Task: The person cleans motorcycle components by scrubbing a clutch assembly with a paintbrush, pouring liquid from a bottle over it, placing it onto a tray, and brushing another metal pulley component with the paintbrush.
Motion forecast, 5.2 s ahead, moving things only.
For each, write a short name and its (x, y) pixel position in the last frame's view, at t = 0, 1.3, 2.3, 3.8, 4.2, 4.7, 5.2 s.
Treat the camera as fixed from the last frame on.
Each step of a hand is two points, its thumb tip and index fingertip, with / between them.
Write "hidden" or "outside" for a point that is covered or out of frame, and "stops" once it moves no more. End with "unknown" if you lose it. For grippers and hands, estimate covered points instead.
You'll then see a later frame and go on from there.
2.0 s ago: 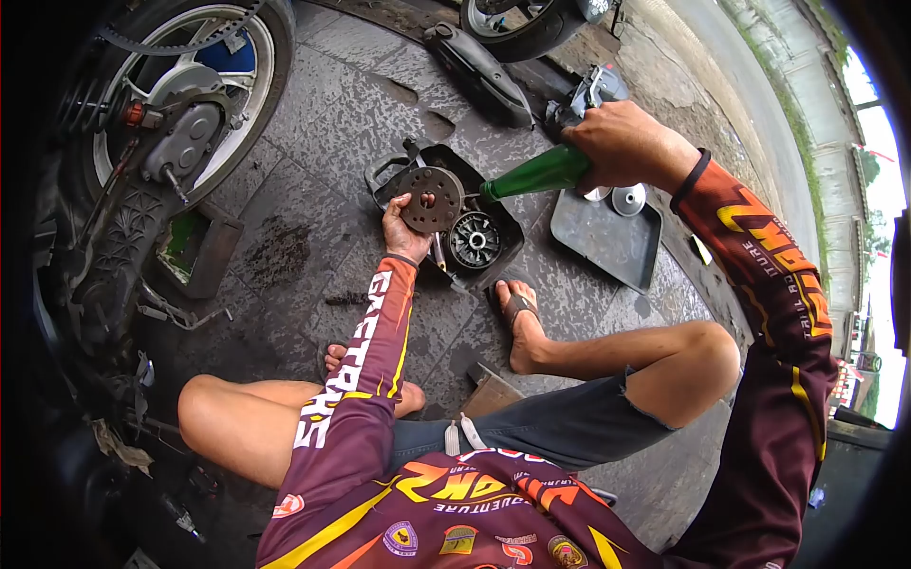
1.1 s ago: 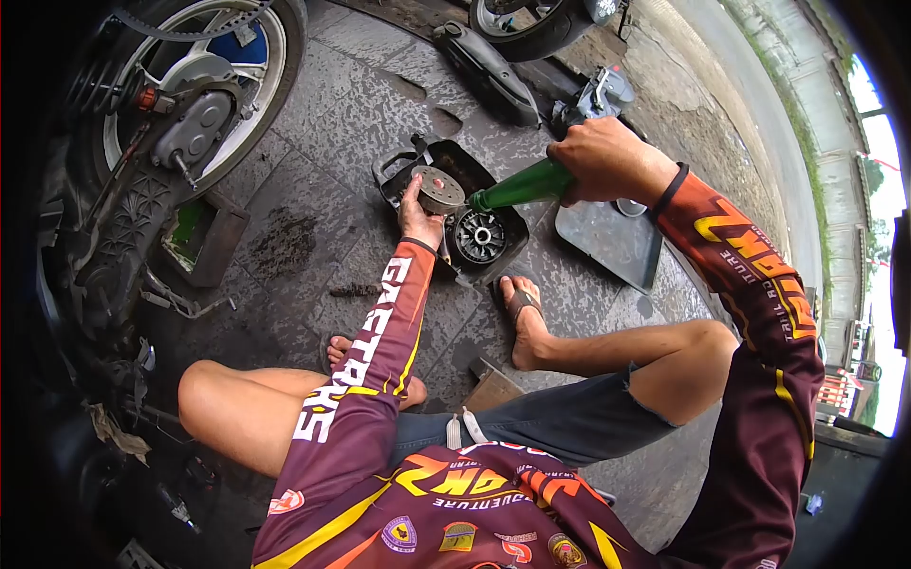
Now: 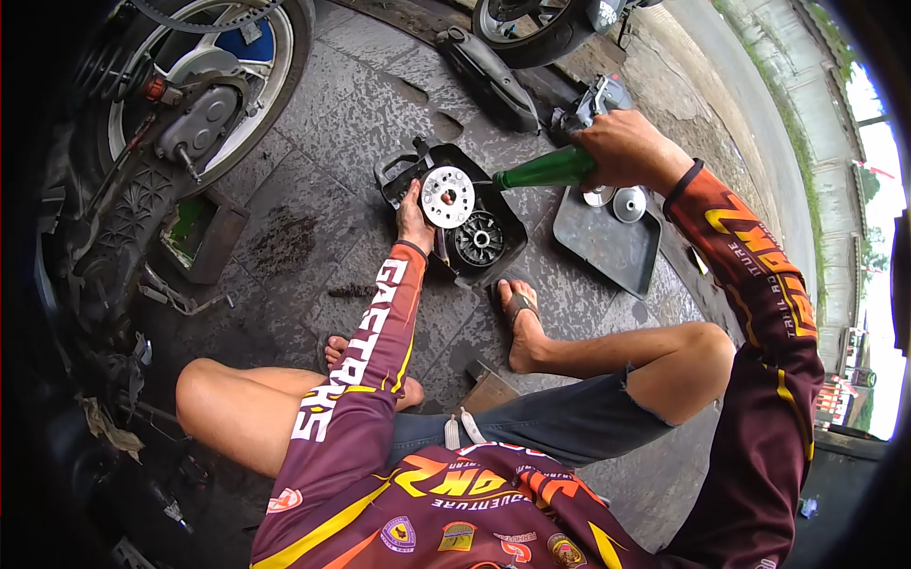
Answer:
round perforated clutch assembly: (447, 198) (466, 204) (465, 194) (465, 189) (465, 191) (476, 197) (479, 200)
green plastic bottle: (555, 166) (541, 149) (538, 169) (524, 180) (519, 177) (503, 144) (501, 149)
left hand: (411, 178)/(426, 172) (479, 237)/(472, 219) (479, 227)/(468, 211) (484, 223)/(470, 209) (484, 223)/(469, 210) (489, 232)/(480, 213) (489, 235)/(481, 214)
right hand: (592, 189)/(594, 154) (582, 163)/(579, 130) (586, 174)/(581, 146) (555, 173)/(554, 155) (554, 178)/(549, 153) (547, 149)/(538, 118) (545, 156)/(536, 124)

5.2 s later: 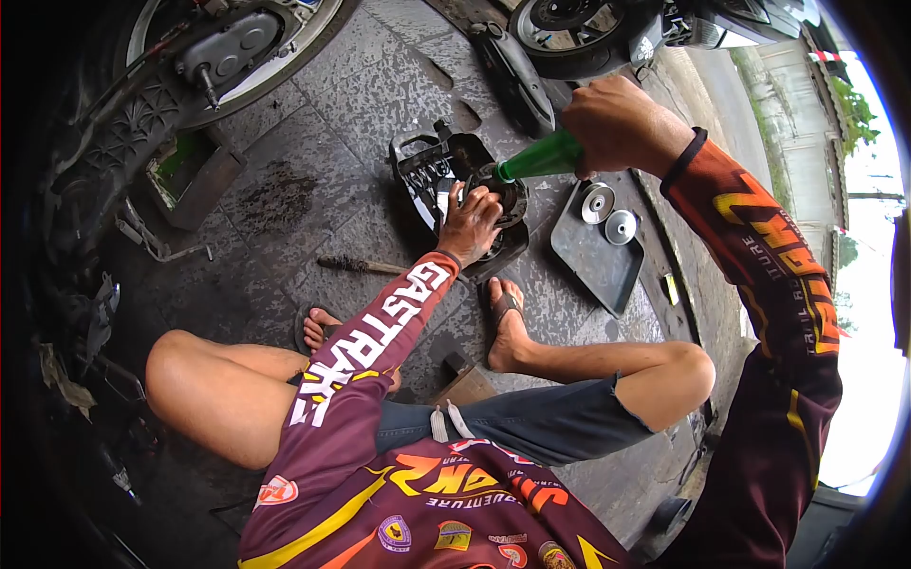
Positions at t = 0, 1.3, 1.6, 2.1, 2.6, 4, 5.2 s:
round perforated clutch assembly: (495, 195) (491, 191) (492, 187) (493, 185) (495, 188) (489, 188) (498, 162)
green plastic bottle: (552, 152) (570, 162) (570, 176) (553, 176) (570, 162) (582, 150) (611, 273)
left hand: (497, 231)/(496, 209) (495, 225)/(493, 207) (497, 224)/(495, 203) (503, 221)/(501, 196) (512, 218)/(496, 189) (467, 167)/(480, 169) (493, 148)/(482, 143)
right hand: (593, 169)/(590, 138) (610, 172)/(603, 143) (608, 181)/(603, 156) (595, 180)/(586, 159) (608, 177)/(604, 143) (618, 158)/(620, 142) (596, 299)/(610, 279)

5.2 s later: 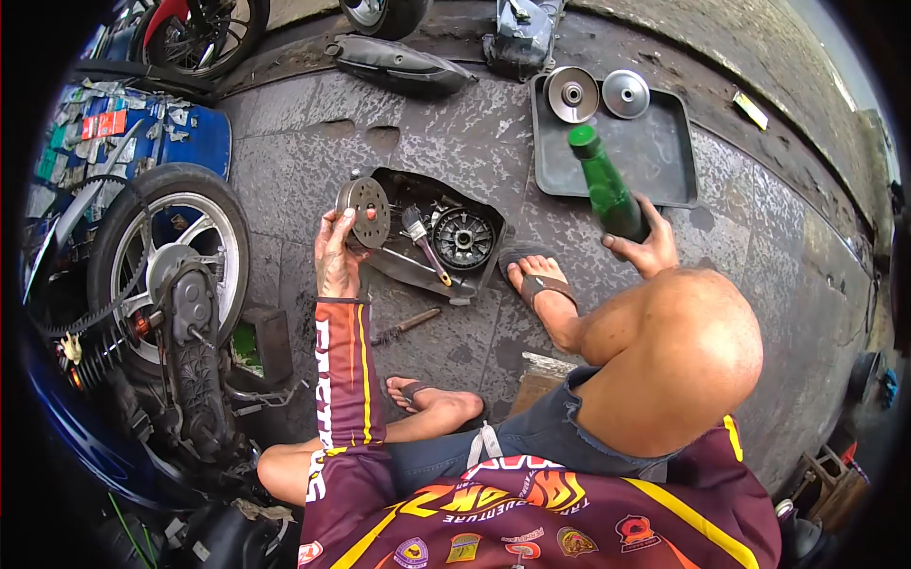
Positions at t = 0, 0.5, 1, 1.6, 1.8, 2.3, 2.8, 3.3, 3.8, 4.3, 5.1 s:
round perforated clutch assembly: (364, 213) (322, 216) (393, 225) (629, 132) (668, 116) (674, 117) (671, 111) (660, 104) stops
green plastic bottle: (609, 191) (727, 241) (750, 288) (760, 269) (768, 270) (759, 271) (752, 266) (752, 262) (735, 259) (673, 224) (660, 227)
left hand: (345, 212)/(345, 208) (322, 227)/(302, 191) (399, 237)/(380, 220) (626, 137)/(621, 112) (669, 119)/(671, 105) (672, 117)/(675, 117) (675, 105)/(677, 96) (663, 96)/(658, 84) (685, 77)/(677, 67) (472, 258)/(463, 246) (447, 240)/(436, 230)
right hand: (603, 243)/(618, 195) (649, 265)/(653, 241) (700, 301)/(713, 291) (715, 283)/(719, 278) (726, 286)/(727, 281) (722, 288)/(719, 282) (717, 286)/(712, 281) (717, 283)/(710, 276) (690, 272)/(707, 268) (645, 234)/(666, 214) (604, 273)/(615, 255)

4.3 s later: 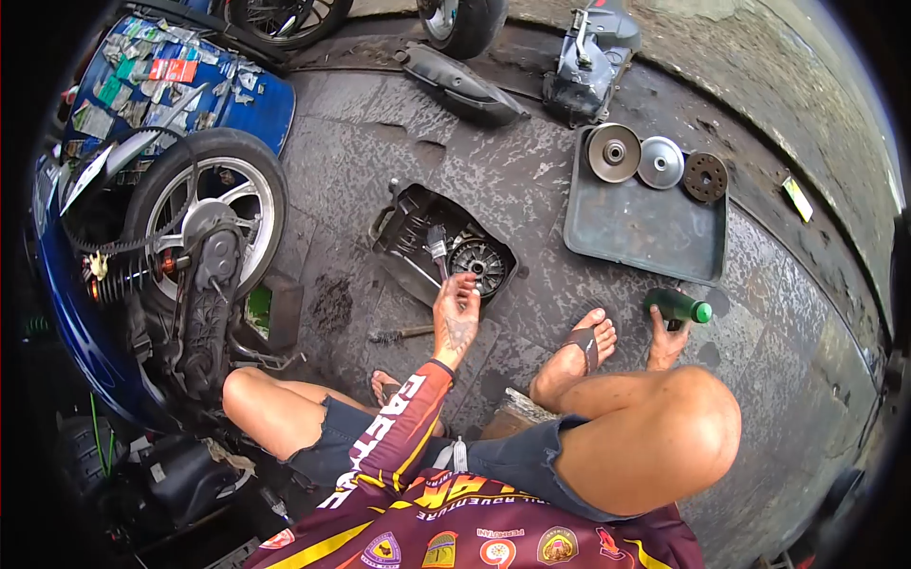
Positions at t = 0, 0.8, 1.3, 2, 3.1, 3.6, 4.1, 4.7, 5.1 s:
wooden-handled paintbrush: (438, 250) (438, 250) (440, 244) (438, 240) (447, 243) (447, 238) (460, 218) (450, 215) (436, 223)
finned metal pulley face: (477, 266) (477, 266) (477, 266) (464, 268) (364, 262) (348, 261) (393, 251) (401, 245) (402, 246)
left hand: (477, 289)/(472, 276) (462, 265)/(454, 254) (434, 272)/(431, 260) (429, 247)/(439, 242) (330, 252)/(358, 238) (323, 253)/(346, 229) (361, 237)/(386, 221) (371, 234)/(401, 220) (371, 230)/(400, 218)
right hand: (652, 307)/(679, 291) (602, 334)/(618, 320) (467, 265)/(461, 257) (470, 256)/(453, 247) (445, 287)/(439, 279) (423, 240)/(416, 224) (429, 219)/(432, 214) (433, 220)/(433, 210) (410, 224)/(410, 220)

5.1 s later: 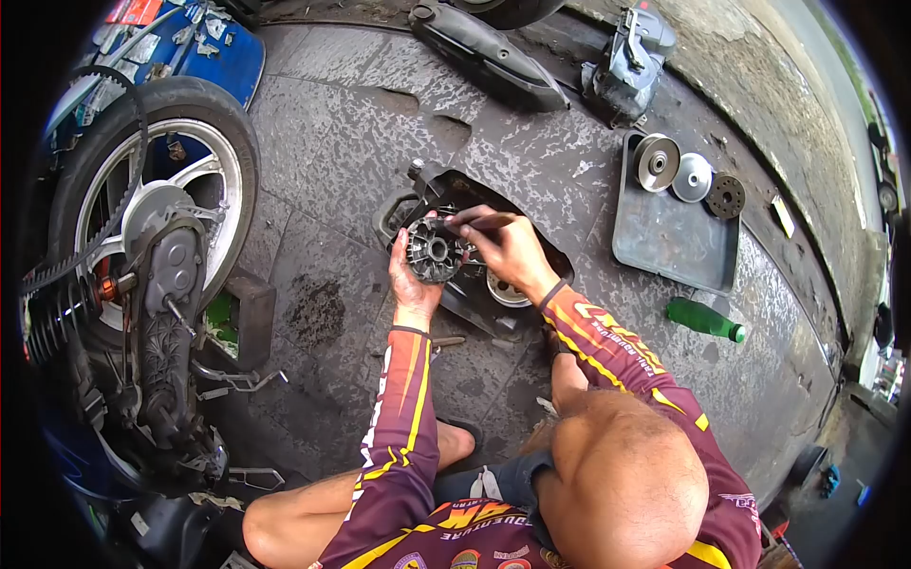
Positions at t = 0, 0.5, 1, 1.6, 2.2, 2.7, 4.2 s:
finned metal pulley face: (434, 249) (434, 250) (430, 248) (430, 249) (418, 242) (422, 244) (412, 246)
left hand: (397, 229)/(431, 213) (402, 230)/(430, 215) (387, 226)/(420, 210) (381, 227)/(422, 210) (378, 232)/(407, 205) (380, 234)/(401, 213) (378, 241)/(390, 212)
right hand: (469, 228)/(464, 222) (475, 225)/(473, 217) (462, 240)/(459, 234) (457, 247)/(457, 240) (476, 219)/(475, 208) (464, 223)/(467, 219) (476, 214)/(475, 205)

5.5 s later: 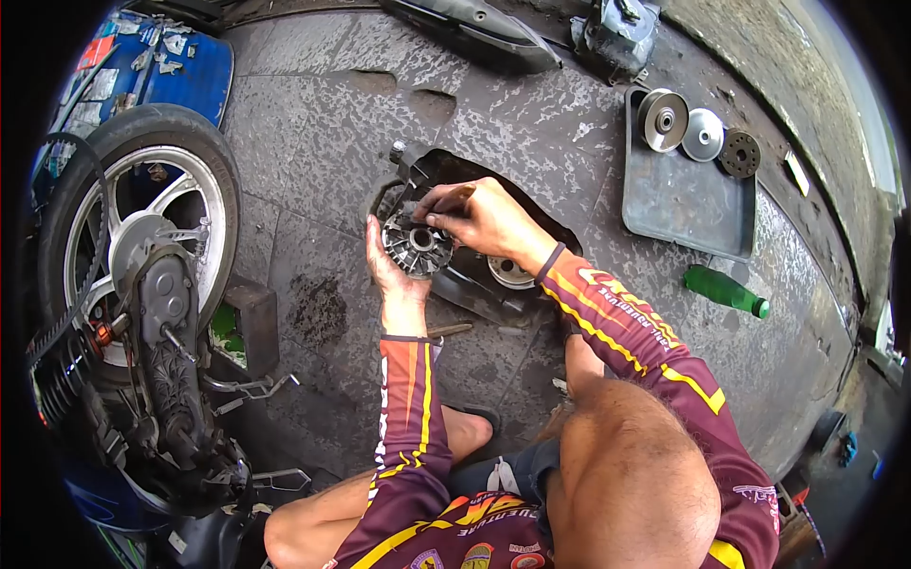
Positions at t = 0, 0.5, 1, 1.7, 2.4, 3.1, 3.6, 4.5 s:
wooden-handled paintbrush: (431, 211) (451, 194) (464, 173) (480, 173) (451, 225) (469, 204) (440, 235) (435, 225)
left hand: (365, 218)/(405, 197) (364, 221)/(404, 198) (377, 232)/(406, 198) (368, 235)/(396, 199) (362, 215)/(398, 196) (352, 218)/(394, 195) (362, 213)/(401, 197) (349, 227)/(398, 199)
right hand: (435, 220)/(425, 211) (442, 213)/(440, 205) (450, 190)/(451, 186) (466, 187)/(468, 178) (461, 234)/(441, 226) (478, 211)/(460, 195) (449, 245)/(429, 232) (425, 243)/(415, 231)

